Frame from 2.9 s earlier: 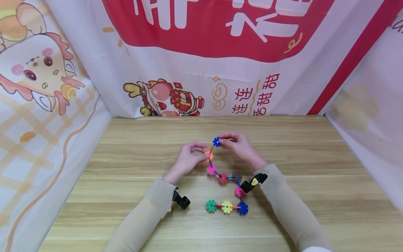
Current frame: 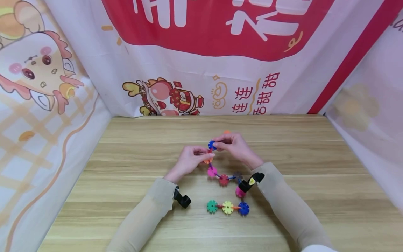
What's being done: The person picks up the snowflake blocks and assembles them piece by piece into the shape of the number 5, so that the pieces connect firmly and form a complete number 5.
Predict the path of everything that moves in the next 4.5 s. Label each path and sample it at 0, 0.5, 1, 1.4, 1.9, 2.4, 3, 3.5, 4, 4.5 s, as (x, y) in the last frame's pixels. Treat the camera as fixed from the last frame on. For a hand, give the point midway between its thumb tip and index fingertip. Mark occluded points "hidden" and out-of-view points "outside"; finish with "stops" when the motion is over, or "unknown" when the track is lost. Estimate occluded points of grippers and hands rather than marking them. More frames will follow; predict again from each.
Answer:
left hand: (210, 154) (211, 152) (211, 152) (211, 152) (210, 151) (208, 152) (209, 153) (209, 152) (208, 148) (206, 147)
right hand: (210, 143) (212, 143) (211, 143) (210, 144) (211, 143) (224, 131) (223, 140) (220, 142) stops

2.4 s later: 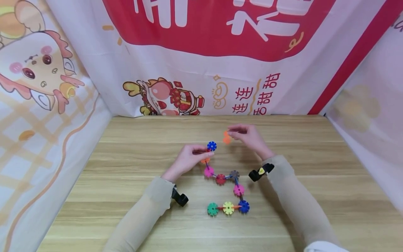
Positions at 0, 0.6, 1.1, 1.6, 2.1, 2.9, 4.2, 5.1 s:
orange snowflake block: (227, 141) (225, 140) (222, 142) (220, 143) (221, 145) (219, 145) (216, 143) (216, 143)
right hand: (225, 131) (223, 141) (220, 142) (218, 142) (219, 144) (217, 145) (225, 131) (223, 134)

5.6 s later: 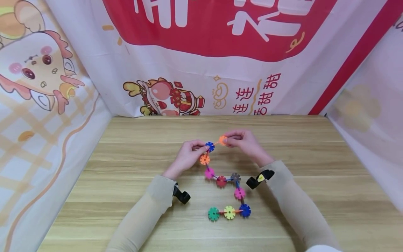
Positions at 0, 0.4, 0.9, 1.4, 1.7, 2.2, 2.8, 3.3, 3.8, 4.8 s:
multicolored snowflake block chain: (221, 182) (221, 182) (220, 183) (220, 179) (220, 177) (217, 171) (215, 162) stops
blue snowflake block: (210, 147) (208, 148) (208, 148) (209, 144) (210, 142) (210, 136) (210, 129) (210, 132) (210, 135) (210, 138)
orange snowflake block: (217, 144) (215, 145) (213, 146) (215, 142) (216, 141) (217, 136) (216, 129) (216, 132) (215, 135) (216, 138)
orange snowflake block: (224, 141) (221, 142) (219, 143) (222, 139) (222, 138) (224, 134) (222, 129) (221, 132) (221, 136) (221, 140)
left hand: (206, 147) (210, 147) (209, 147) (209, 144) (207, 148) (206, 141) (207, 133) (206, 136) (205, 139) (205, 141)
right hand: (221, 138) (219, 140) (217, 142) (219, 137) (220, 135) (224, 134) (225, 177) (224, 188) (223, 184) (219, 180)

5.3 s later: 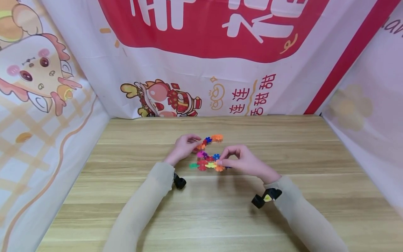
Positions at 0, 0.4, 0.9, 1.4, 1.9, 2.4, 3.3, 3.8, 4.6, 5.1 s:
multicolored snowflake block chain: (210, 159) (209, 153) (210, 150) (210, 150) (206, 147) (204, 143) (208, 141) (207, 134) (209, 133) (210, 137)
blue snowflake block: (208, 140) (210, 144) (212, 150) (214, 156) (216, 162) (215, 161) (214, 160) (214, 160) (215, 160) (216, 166)
orange snowflake block: (214, 138) (215, 142) (218, 149) (222, 156) (222, 163) (220, 165) (214, 166) (209, 165) (208, 164) (209, 168)
orange snowflake block: (219, 138) (219, 141) (223, 148) (226, 155) (229, 165) (225, 168) (214, 172) (206, 169) stops
left hand: (198, 141) (202, 152) (207, 155) (206, 153) (203, 150) (203, 146) (198, 124) (194, 118) (190, 116) (186, 115)
right hand: (216, 162) (213, 149) (210, 133) (211, 116) (212, 114) (212, 114) (208, 116) (203, 117) (216, 135) (218, 142)

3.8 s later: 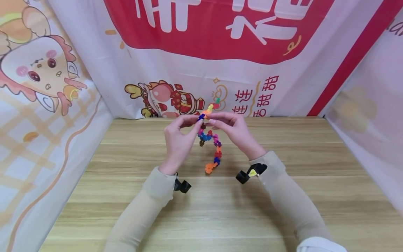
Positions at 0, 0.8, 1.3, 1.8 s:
multicolored snowflake block chain: (210, 134) (212, 134) (213, 138) (217, 149)
blue snowflake block: (217, 160) (217, 161) (219, 167) (224, 181)
orange snowflake block: (212, 166) (211, 165) (212, 169) (218, 181)
orange snowflake block: (208, 169) (206, 167) (206, 170) (211, 181)
left hand: (197, 119) (194, 117) (190, 115) (196, 123)
right hand: (206, 118) (219, 135) (221, 143) (227, 156)

